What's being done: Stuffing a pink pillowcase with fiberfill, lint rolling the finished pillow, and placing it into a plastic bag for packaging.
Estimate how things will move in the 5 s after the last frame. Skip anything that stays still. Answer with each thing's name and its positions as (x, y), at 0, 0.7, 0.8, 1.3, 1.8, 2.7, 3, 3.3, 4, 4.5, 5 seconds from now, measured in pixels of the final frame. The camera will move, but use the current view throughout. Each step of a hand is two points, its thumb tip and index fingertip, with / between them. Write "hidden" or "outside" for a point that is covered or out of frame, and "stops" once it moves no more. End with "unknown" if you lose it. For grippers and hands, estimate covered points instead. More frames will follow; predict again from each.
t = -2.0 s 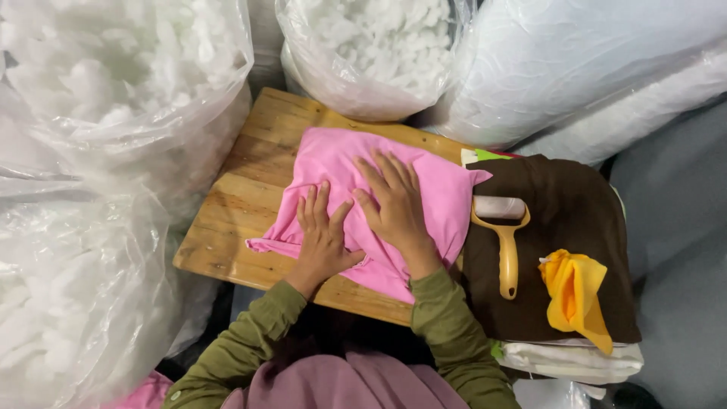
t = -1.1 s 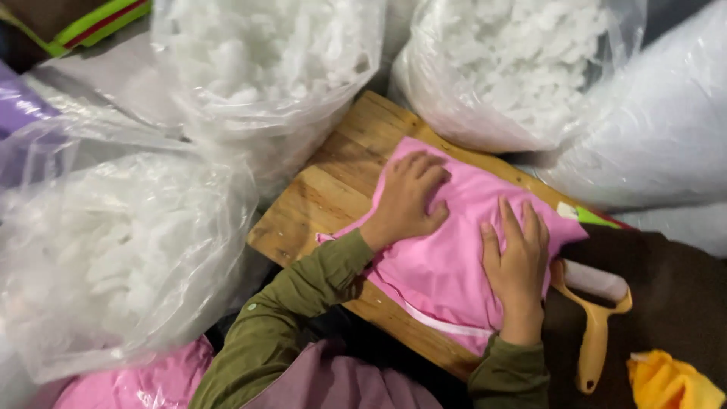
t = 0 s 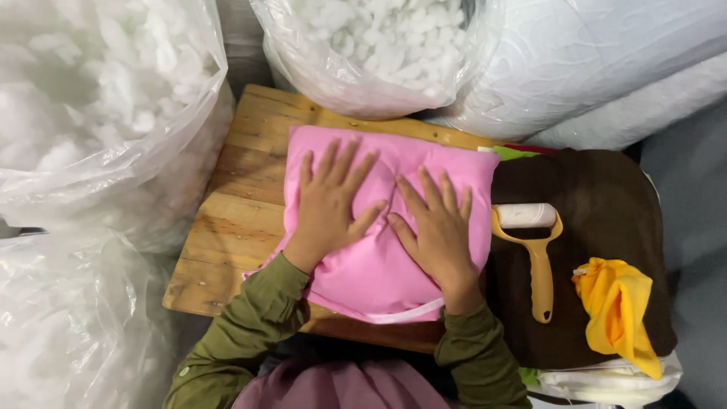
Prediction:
pink pillowcase: (386, 222) (389, 226) (390, 229) (391, 227) (392, 232) (384, 230) (391, 228) (390, 229) (389, 230) (394, 235) (428, 199)
left hand: (386, 206)/(377, 152) (370, 182)/(333, 138) (385, 191)/(347, 143) (309, 145)/(296, 128) (390, 207)/(362, 145) (388, 218)/(362, 147) (377, 192)/(348, 146) (361, 178)/(338, 140) (376, 206)/(372, 164) (349, 189)/(320, 149) (356, 349)/(363, 327)
right hand: (389, 217)/(398, 178) (454, 181)/(459, 157) (437, 184)/(447, 153) (496, 176)/(497, 151) (414, 209)/(442, 166) (411, 212)/(423, 174) (411, 208)/(429, 172) (417, 205)/(430, 175) (404, 214)/(409, 182) (455, 284)/(498, 264) (374, 261)/(352, 248)

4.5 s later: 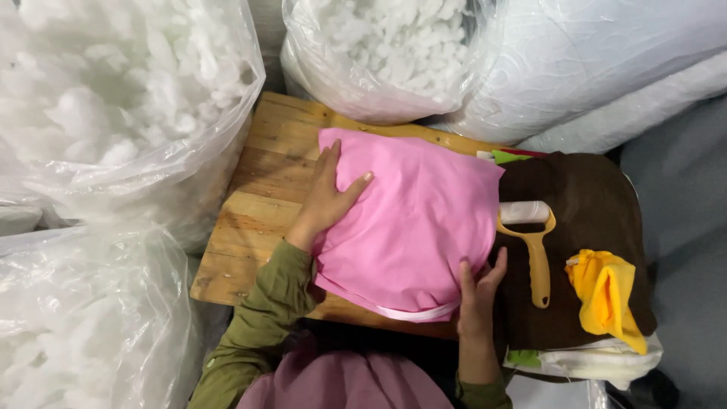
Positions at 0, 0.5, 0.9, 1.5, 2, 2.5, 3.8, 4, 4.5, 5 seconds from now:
pink pillowcase: (407, 223) (443, 186) (358, 217) (382, 199) (381, 206) (379, 205) (400, 213) (441, 214) (426, 222) (403, 189)
left hand: (367, 180)/(338, 144) (374, 326)/(379, 307) (368, 262)/(371, 201) (389, 197)/(384, 150) (375, 172)/(360, 122) (380, 194)/(370, 138) (311, 230)/(318, 226) (285, 191)/(285, 113) (339, 216)/(325, 127) (265, 153)/(260, 117)
right hand: (462, 267)/(500, 250) (398, 239)/(381, 226) (389, 213)/(394, 182) (398, 191)/(403, 158) (411, 191)/(420, 162) (402, 194)/(407, 163) (523, 219)/(518, 211) (564, 173)/(545, 155) (564, 202)/(548, 176) (550, 171)/(561, 173)

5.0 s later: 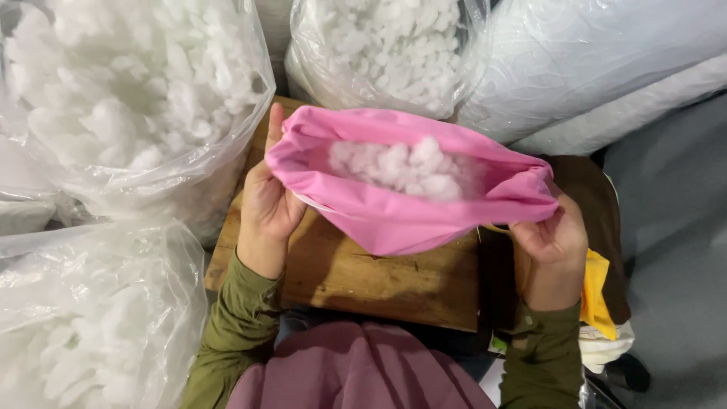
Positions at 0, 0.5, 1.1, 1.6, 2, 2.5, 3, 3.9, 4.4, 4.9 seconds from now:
pink pillowcase: (407, 182) (391, 201) (388, 194) (397, 203) (393, 198) (397, 208) (391, 208) (395, 190) (385, 191) (378, 183)
left hand: (280, 146)/(276, 112) (321, 159)/(285, 109) (250, 111)/(267, 72) (328, 156)/(326, 129) (393, 193)/(404, 187) (357, 207)/(375, 182) (381, 185)/(391, 167) (354, 207)/(374, 171) (353, 184)/(363, 160) (321, 116)/(319, 92)
right hand: (541, 168)/(550, 171) (476, 199)/(483, 186) (524, 160)/(500, 156) (500, 158)/(484, 162) (478, 167)/(498, 171) (449, 203)/(430, 174) (419, 215)/(415, 173) (412, 186)/(403, 162) (402, 216)/(399, 196) (427, 150)/(419, 128)

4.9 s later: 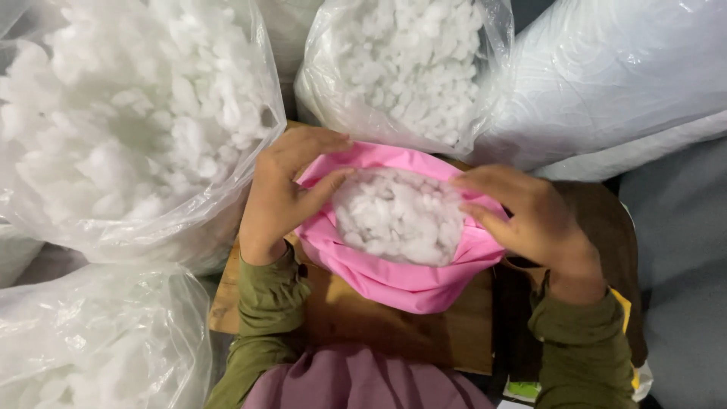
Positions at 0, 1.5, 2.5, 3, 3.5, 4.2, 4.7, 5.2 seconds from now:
pink pillowcase: (400, 225) (384, 234) (384, 234) (384, 234) (420, 217) (410, 226) (413, 217) (417, 234)
handful of white fiberfill: hidden (199, 135) (420, 168) (433, 205) (421, 205) (416, 215) hidden hidden
left hand: (352, 176)/(351, 149) (161, 149)/(141, 155) (386, 221)/(373, 152) (384, 235)/(404, 182) (396, 225)/(406, 170) (370, 218)/(380, 193) (400, 226)/(400, 211) (389, 247)/(400, 227)
right hand: (461, 207)/(455, 184) (216, 132)/(194, 122) (469, 164)/(437, 152) (458, 229)/(458, 205) (456, 222)/(452, 184) (440, 238)/(444, 228) (422, 232)/(417, 208) (514, 257)/(489, 249)

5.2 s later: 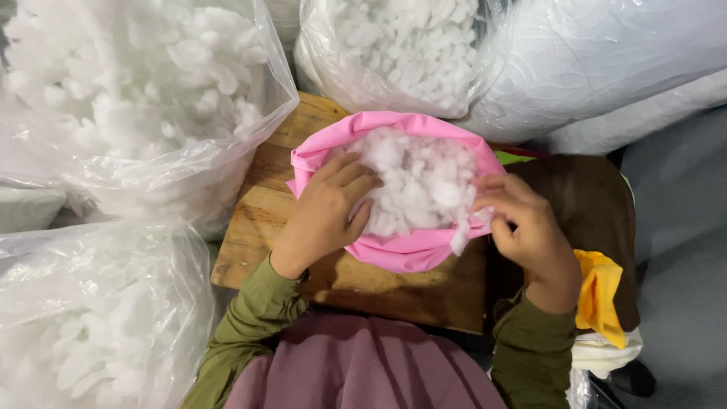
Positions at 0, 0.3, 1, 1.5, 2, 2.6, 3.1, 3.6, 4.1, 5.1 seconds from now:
pink pillowcase: (398, 193) (411, 196) (417, 182) (414, 188) (412, 180) (411, 175) (408, 185) (406, 193) (410, 184) (397, 189)
left hand: (369, 204)/(379, 184) (400, 240)/(401, 210) (398, 201)/(403, 173) (377, 216)/(391, 179) (377, 201)/(369, 177) (387, 204)/(382, 210) (389, 218)/(404, 207) (411, 231)/(413, 193) (390, 202)/(398, 180) (228, 183)/(143, 120)
right hand: (495, 216)/(470, 207) (430, 213)/(424, 203) (423, 204)/(428, 187) (429, 231)/(427, 205) (418, 185)/(418, 169) (465, 222)/(465, 223) (469, 224)/(455, 215) (460, 191)/(466, 172) (443, 198)/(441, 192) (118, 52)/outside

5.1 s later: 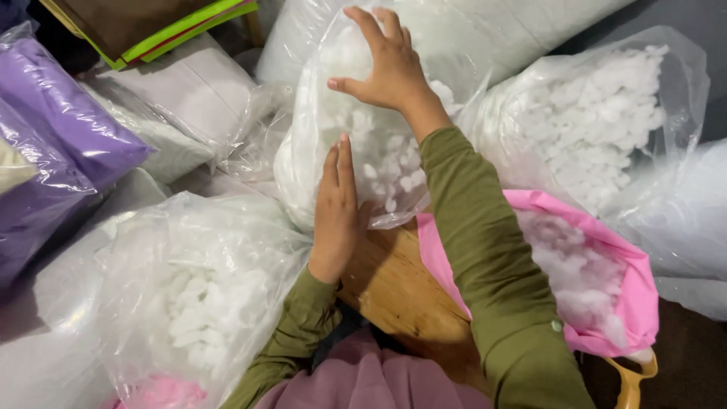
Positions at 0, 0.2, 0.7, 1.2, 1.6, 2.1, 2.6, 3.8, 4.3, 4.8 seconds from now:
pink pillowcase: (551, 273) (551, 273) (551, 273) (551, 273) (551, 273) (534, 273) (548, 276) (539, 277) (556, 286) (562, 279)
handful of white fiberfill: hidden (358, 127) (359, 107) (509, 164) (555, 264) (533, 260) hidden hidden hidden hidden
left hand: (367, 207)/(345, 140) (367, 191)/(330, 129) (384, 181)/(344, 116) (494, 264)/(444, 143) (562, 279)/(572, 250) (512, 262)/(532, 250) (537, 342)/(579, 281) (499, 271)/(536, 266) (505, 257)/(544, 242) (399, 267)/(411, 246)
right hand: (336, 85)/(349, 12) (374, 150)/(344, 102) (381, 133)/(373, 107) (531, 207)/(521, 157) (581, 279)/(562, 250) (540, 292)/(537, 264) (551, 291)/(561, 289) (537, 298)/(529, 275) (504, 312)/(524, 286) (568, 306)/(583, 291)

